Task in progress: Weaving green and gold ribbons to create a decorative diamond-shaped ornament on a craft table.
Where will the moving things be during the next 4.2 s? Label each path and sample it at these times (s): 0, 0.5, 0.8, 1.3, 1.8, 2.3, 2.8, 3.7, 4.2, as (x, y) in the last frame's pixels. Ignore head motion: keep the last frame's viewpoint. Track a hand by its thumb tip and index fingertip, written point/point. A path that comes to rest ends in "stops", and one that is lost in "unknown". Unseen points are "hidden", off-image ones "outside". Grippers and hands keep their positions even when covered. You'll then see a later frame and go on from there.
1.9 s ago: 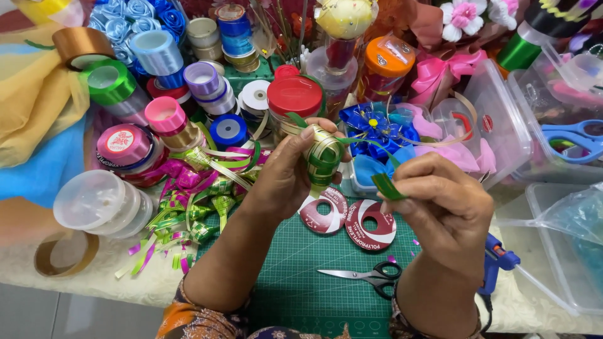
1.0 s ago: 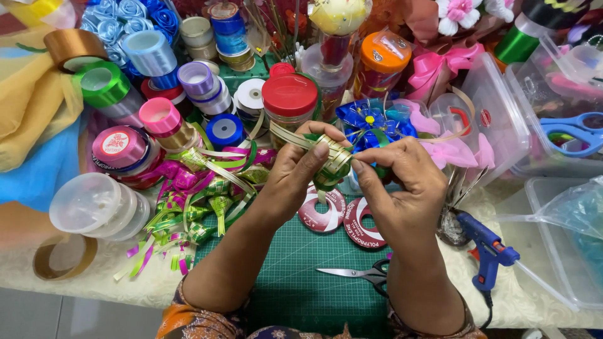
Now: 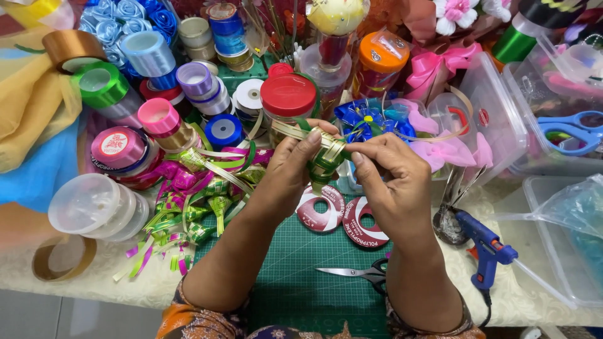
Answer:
green and gold woven ribbon ornament: (327, 155) (331, 153) (333, 153) (335, 151) (332, 150) (330, 154) (333, 155) (324, 147) (320, 145)
left hand: (315, 132)/(333, 129) (318, 133)/(333, 127) (322, 137)/(334, 130) (329, 138)/(340, 130) (323, 135)/(337, 130) (323, 135)/(338, 132) (323, 135)/(337, 131) (315, 130)/(329, 123) (309, 128)/(322, 121)
right hand: (360, 151)/(345, 144) (346, 155)/(344, 144) (347, 157)/(346, 145) (346, 149)/(343, 143) (347, 157)/(337, 144) (335, 171)/(336, 165) (318, 182)/(335, 171) (329, 149)/(341, 141) (330, 155)/(329, 147)

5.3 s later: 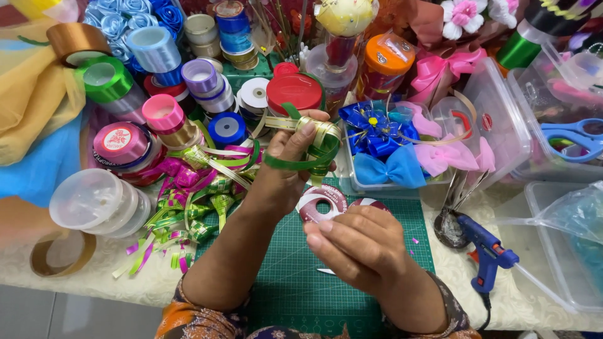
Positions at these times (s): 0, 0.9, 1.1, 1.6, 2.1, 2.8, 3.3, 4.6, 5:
green and gold woven ribbon ornament: (322, 144) (329, 145) (330, 143) (340, 144) (322, 135) (315, 132) (317, 134) (318, 136) (322, 137)
left hand: (312, 126)/(327, 117) (320, 130)/(337, 115) (318, 128)/(334, 113) (327, 142)/(335, 119) (310, 127)/(321, 105) (299, 126)/(301, 99) (301, 128)/(305, 101) (312, 138)/(310, 107) (316, 139)/(315, 109)
right hand: (305, 226)/(312, 237) (356, 160)/(356, 157) (343, 167)/(335, 165) (353, 162)/(335, 153) (344, 206)/(341, 201) (333, 181)/(342, 189) (335, 161)/(327, 167) (329, 161)/(335, 160) (335, 158)/(339, 145)

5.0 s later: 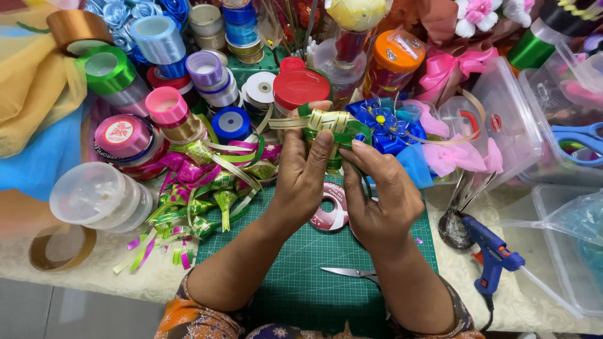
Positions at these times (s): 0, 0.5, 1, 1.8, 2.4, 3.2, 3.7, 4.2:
green and gold woven ribbon ornament: (332, 135) (334, 136) (337, 137) (340, 136) (326, 128) (319, 123) (329, 135) (325, 138)
left hand: (325, 136)/(325, 105) (340, 139)/(343, 112) (341, 138)/(343, 113) (338, 139)/(334, 105) (315, 123)/(310, 95) (309, 126)/(299, 131) (324, 137)/(307, 117) (321, 145)/(303, 97)
right hand: (345, 156)/(351, 143) (338, 168)/(345, 127) (339, 165)/(355, 128) (339, 169)/(371, 119) (335, 170)/(357, 126) (340, 211)/(358, 168) (341, 168)/(351, 171) (339, 182)/(362, 155)

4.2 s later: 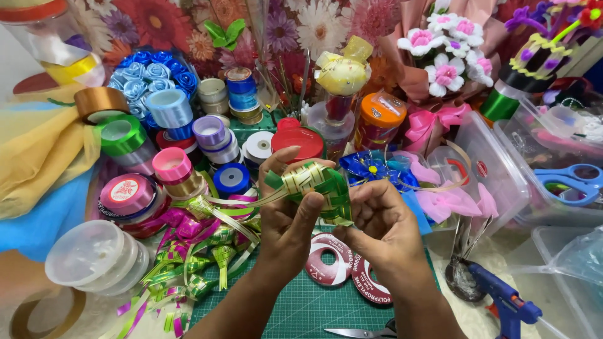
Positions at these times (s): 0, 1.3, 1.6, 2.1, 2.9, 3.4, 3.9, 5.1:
green and gold woven ribbon ornament: (320, 188) (318, 186) (331, 187) (334, 209) (320, 198) (293, 207) (283, 213) (306, 209)
left hand: (316, 195)/(298, 152) (315, 184)/(314, 161) (314, 189)/(317, 144) (311, 197)/(322, 184) (275, 178)/(282, 176) (259, 160)/(268, 169) (249, 163)/(260, 173) (249, 170)/(263, 174)
right hand: (336, 231)/(357, 203) (342, 217)/(342, 214) (362, 208)/(369, 205) (368, 214)/(370, 207) (370, 209)/(371, 210) (310, 261)/(315, 261) (303, 282)/(297, 275) (337, 235)/(343, 228)

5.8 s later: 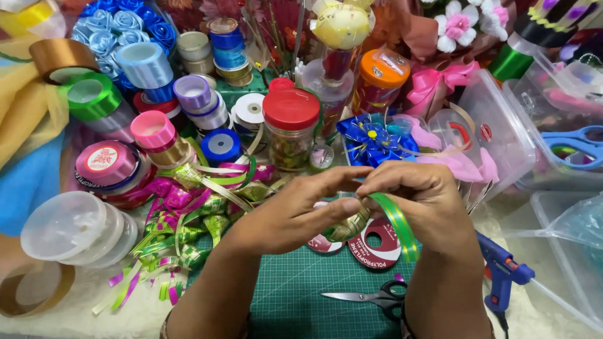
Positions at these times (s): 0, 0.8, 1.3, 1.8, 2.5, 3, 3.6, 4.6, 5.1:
green and gold woven ribbon ornament: (349, 218) (317, 162) (312, 165) (318, 169) (352, 157) (350, 159) (345, 159) (385, 167) (366, 176)
left hand: (358, 203)/(376, 172) (295, 133)/(327, 129) (286, 141)/(317, 134) (285, 139)/(327, 126) (340, 176)/(336, 144) (332, 174)/(331, 155) (323, 158)/(321, 153) (358, 192)/(356, 146) (348, 177)/(350, 159)
right hand: (365, 200)/(362, 192) (359, 168)/(361, 164) (313, 198)/(339, 185) (330, 192)/(343, 198) (363, 190)/(375, 200) (357, 191)/(364, 203) (369, 191)/(370, 195) (381, 189)/(404, 143) (369, 190)/(372, 146)

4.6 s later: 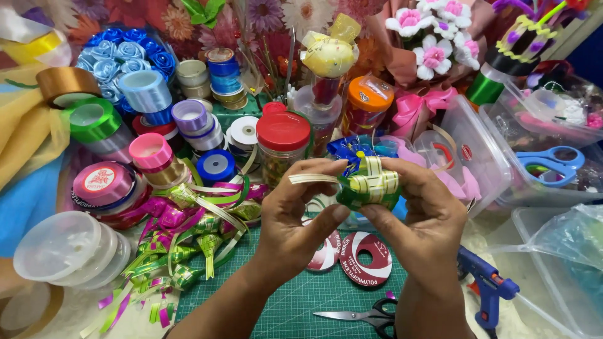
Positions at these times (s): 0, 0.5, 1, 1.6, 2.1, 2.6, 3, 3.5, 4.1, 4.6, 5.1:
green and gold woven ribbon ornament: (368, 185) (352, 193) (336, 186) (316, 166) (304, 170) (323, 189) (316, 187) (318, 185) (328, 186) (321, 178) (331, 185)
left hand: (343, 208)/(342, 165) (334, 195)/(336, 178) (314, 173)/(322, 160) (274, 157)/(281, 163) (270, 152)/(289, 143) (309, 161)/(312, 172) (283, 161)/(304, 168) (285, 159)/(305, 160) (293, 158)/(306, 141) (296, 158)/(313, 154) (314, 173)/(325, 164)
right hand: (366, 206)/(386, 163) (355, 207)/(358, 166) (356, 189)/(372, 150) (336, 196)/(341, 187) (343, 192)/(358, 183) (333, 214)/(356, 171) (346, 209)/(369, 173) (355, 205)/(367, 175) (369, 181)/(374, 171) (380, 165)/(392, 140) (325, 196)/(340, 176)

